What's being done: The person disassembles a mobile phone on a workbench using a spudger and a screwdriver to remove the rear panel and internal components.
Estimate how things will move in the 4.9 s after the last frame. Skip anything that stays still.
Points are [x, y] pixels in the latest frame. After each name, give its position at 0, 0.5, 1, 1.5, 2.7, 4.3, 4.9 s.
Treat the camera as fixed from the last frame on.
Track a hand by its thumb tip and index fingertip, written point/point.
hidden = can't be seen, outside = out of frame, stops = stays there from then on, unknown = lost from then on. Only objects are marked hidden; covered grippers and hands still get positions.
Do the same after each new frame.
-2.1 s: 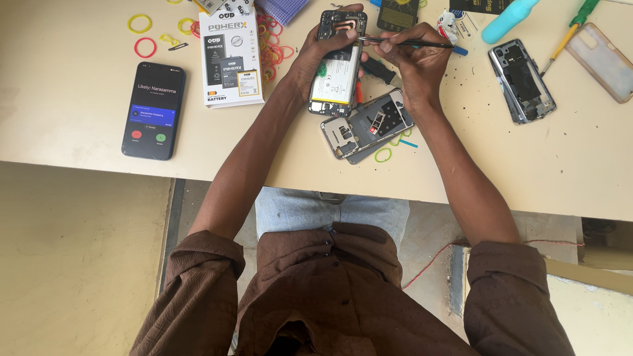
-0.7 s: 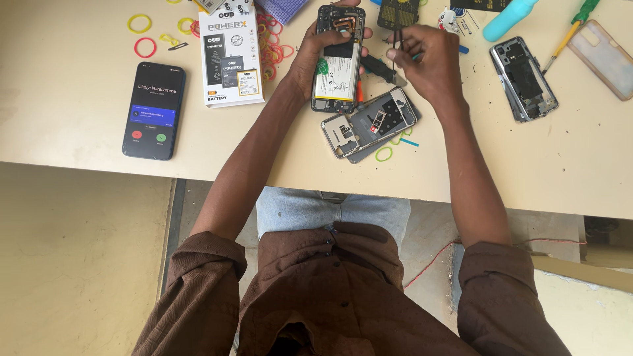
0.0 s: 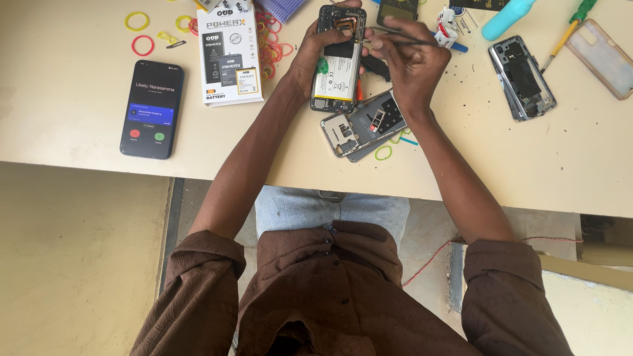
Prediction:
opened smartphone with exposed white battery: [337, 58] [339, 60] [339, 59] [339, 60] [334, 60] [105, 43] [88, 63]
black tweezers: [404, 38] [399, 53] [398, 61] [406, 43] [394, 68] [175, 124] [156, 124]
left hand: [346, 35]/[357, 5] [348, 33]/[357, 22] [351, 33]/[359, 20] [351, 33]/[358, 23] [347, 29]/[359, 33] [96, 1]/[120, 0] [37, 61]/[57, 61]
right hand: [377, 38]/[388, 20] [373, 47]/[378, 38] [381, 49]/[380, 40] [381, 41]/[386, 37] [371, 55]/[371, 50] [173, 129]/[150, 127] [154, 129]/[144, 128]

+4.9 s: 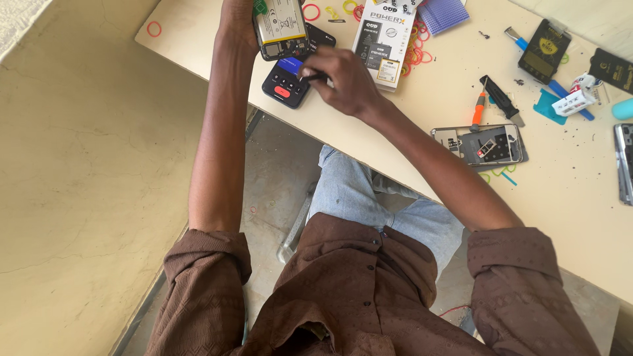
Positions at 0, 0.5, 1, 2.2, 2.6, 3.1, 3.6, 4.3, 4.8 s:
opened smartphone with exposed white battery: [278, 14] [300, 10] [449, 66] [478, 94] [479, 95] stops
black tweezers: [315, 77] [380, 28] [554, 57] [570, 101] [567, 100] [566, 100] [556, 114] stops
left hand: outside/[258, 3] outside [478, 33]/[481, 29] [503, 92]/[510, 68] [508, 91]/[520, 63] [509, 90]/[522, 63] stops
right hand: [311, 80]/[305, 76] [369, 31]/[364, 34] [598, 50]/[560, 51] [541, 89]/[547, 86] [537, 89]/[545, 85] [535, 91]/[543, 86] [528, 101]/[536, 96] [533, 99]/[546, 98] [535, 100]/[547, 100]

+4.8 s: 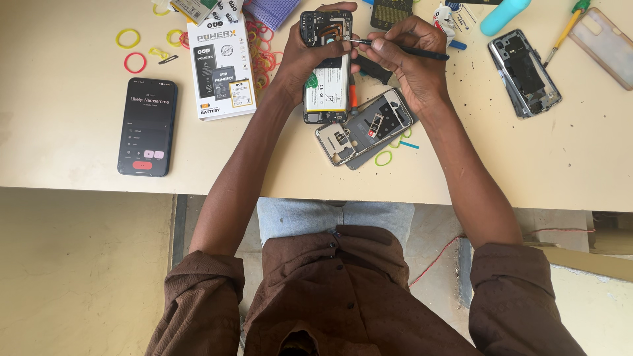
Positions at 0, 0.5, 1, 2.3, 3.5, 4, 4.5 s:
opened smartphone with exposed white battery: [326, 67] [326, 68] [315, 59] [321, 66] [338, 65] [340, 65] [337, 59]
black tweezers: [404, 48] [402, 51] [419, 56] [415, 39] [398, 55] [396, 59] [408, 56]
fingerprint sensor with copper flex cable: [332, 35] [333, 35] [321, 22] [325, 32] [346, 38] [350, 39] [345, 30]
left hand: [352, 49]/[351, 7] [353, 52]/[353, 8] [324, 38]/[341, 24] [330, 53]/[341, 4] [358, 64]/[367, 2] [360, 65]/[370, 4] [354, 51]/outside
right hand: [376, 43]/[387, 39] [377, 45]/[387, 39] [386, 68]/[393, 57] [390, 39]/[391, 31] [360, 43]/[367, 38] [362, 43]/[369, 38] [373, 39]/[383, 29]

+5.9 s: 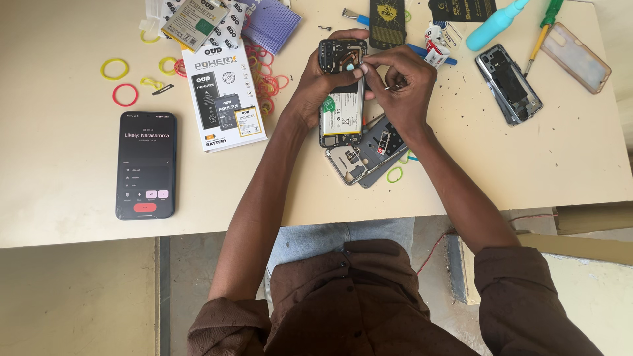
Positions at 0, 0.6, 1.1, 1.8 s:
opened smartphone with exposed white battery: [341, 93] [338, 90] [321, 82] [321, 94]
black tweezers: [397, 85] [399, 79] [394, 102] [387, 102]
fingerprint sensor with copper flex cable: [351, 61] [355, 63] [358, 98] [363, 142]
left hand: [364, 79]/[364, 35] [313, 26]/[355, 34] [288, 21]/[327, 23] [328, 45]/[303, 17]
right hand: [367, 68]/[368, 59] [372, 61]/[378, 60] [370, 121]/[371, 115] [362, 111]/[357, 103]

